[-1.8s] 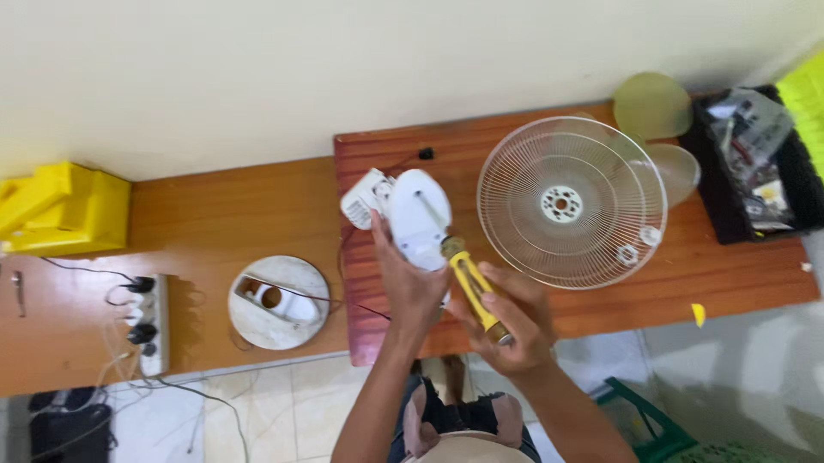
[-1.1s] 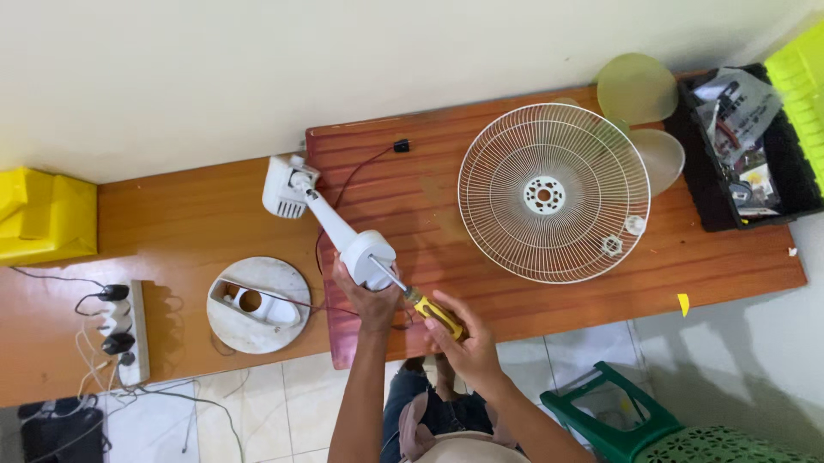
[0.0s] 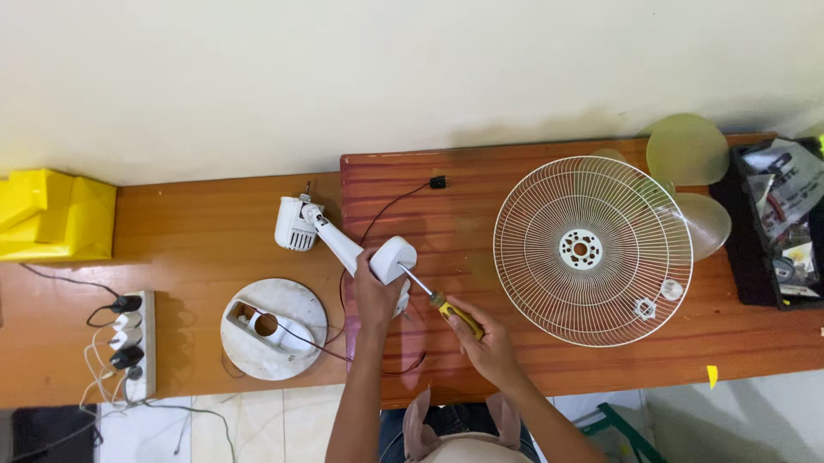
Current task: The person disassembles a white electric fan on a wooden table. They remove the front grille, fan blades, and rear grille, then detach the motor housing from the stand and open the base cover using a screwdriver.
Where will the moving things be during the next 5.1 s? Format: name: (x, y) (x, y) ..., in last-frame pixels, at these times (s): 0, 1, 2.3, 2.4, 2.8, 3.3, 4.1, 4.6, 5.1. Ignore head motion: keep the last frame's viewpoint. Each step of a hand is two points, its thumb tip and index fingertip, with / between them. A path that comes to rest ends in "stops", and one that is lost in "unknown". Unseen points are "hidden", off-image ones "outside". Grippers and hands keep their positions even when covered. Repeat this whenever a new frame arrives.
white fan stand with motor housing: (345, 250) (424, 306) (455, 276) (460, 282) (472, 266) (474, 260) (474, 263) (449, 286) (425, 313)
yellow-handled screwdriver: (443, 305) (565, 319) (572, 293) (574, 297) (577, 315) (590, 312) (593, 311) (552, 315) (528, 336)
left hand: (409, 270)/(379, 247) (506, 321)/(500, 301) (564, 332)/(542, 265) (573, 332)/(554, 265) (561, 279)/(557, 258) (579, 303)/(551, 255) (579, 314)/(558, 269) (519, 317)/(511, 306) (409, 262)/(394, 261)
right hand: (451, 323)/(447, 298) (558, 331)/(553, 320) (551, 308)/(556, 297) (559, 310)/(555, 299) (590, 334)/(579, 307) (608, 322)/(591, 304) (611, 320)/(592, 307) (559, 330)/(542, 315) (535, 349)/(524, 335)

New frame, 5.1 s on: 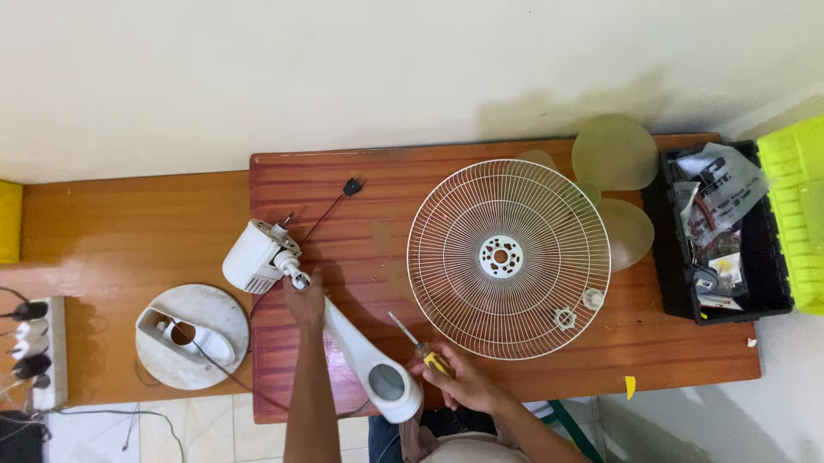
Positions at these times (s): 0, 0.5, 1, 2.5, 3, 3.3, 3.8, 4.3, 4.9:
white fan stand with motor housing: (335, 324) (313, 330) (330, 342) (294, 368) (295, 369) (296, 367) (296, 369) (297, 375) (301, 388)
yellow-handled screwdriver: (426, 354) (438, 322) (437, 304) (449, 337) (430, 330) (430, 328) (419, 329) (405, 329) (388, 328)
left hand: (319, 271)/(305, 270) (331, 323)/(329, 319) (349, 356)/(354, 341) (386, 334)/(358, 282) (390, 337)/(361, 282) (391, 337)/(361, 282) (402, 333)/(372, 271) (395, 336)/(362, 272) (395, 334)/(356, 275)
right hand: (428, 369)/(425, 352) (430, 337)/(426, 332) (423, 316)/(425, 308) (457, 353)/(459, 327) (433, 340)/(438, 322) (427, 336)/(434, 322) (416, 337)/(422, 324) (402, 340)/(390, 314) (384, 339)/(373, 310)

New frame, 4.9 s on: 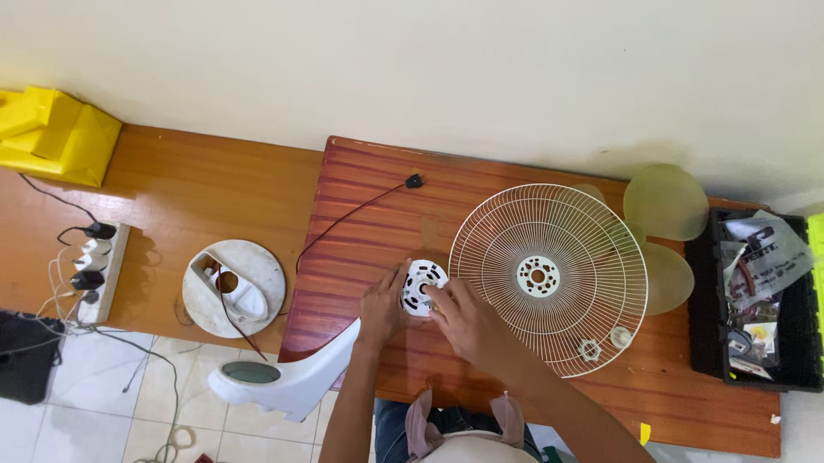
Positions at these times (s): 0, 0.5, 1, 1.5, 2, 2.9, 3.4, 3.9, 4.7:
white fan stand with motor housing: (341, 347) (342, 304) (363, 310) (361, 319) (369, 311) stops
yellow-handled screwdriver: (436, 307) (447, 304) (483, 299) (474, 304) (476, 288) (481, 282) (483, 288) (472, 283) (452, 286)
left hand: (431, 323)/(406, 259) (442, 319)/(441, 254) (467, 322)/(468, 255) (461, 317)/(438, 249) (467, 307)/(447, 246) (471, 314)/(450, 249) (462, 312)/(455, 263) (463, 300)/(467, 267) (458, 307)/(457, 266)
right hand: (430, 317)/(427, 288) (446, 315)/(445, 297) (481, 307)/(495, 283) (467, 320)/(471, 289) (471, 299)/(465, 269) (474, 292)/(472, 260) (461, 312)/(460, 284) (479, 297)/(468, 263) (450, 301)/(445, 270)

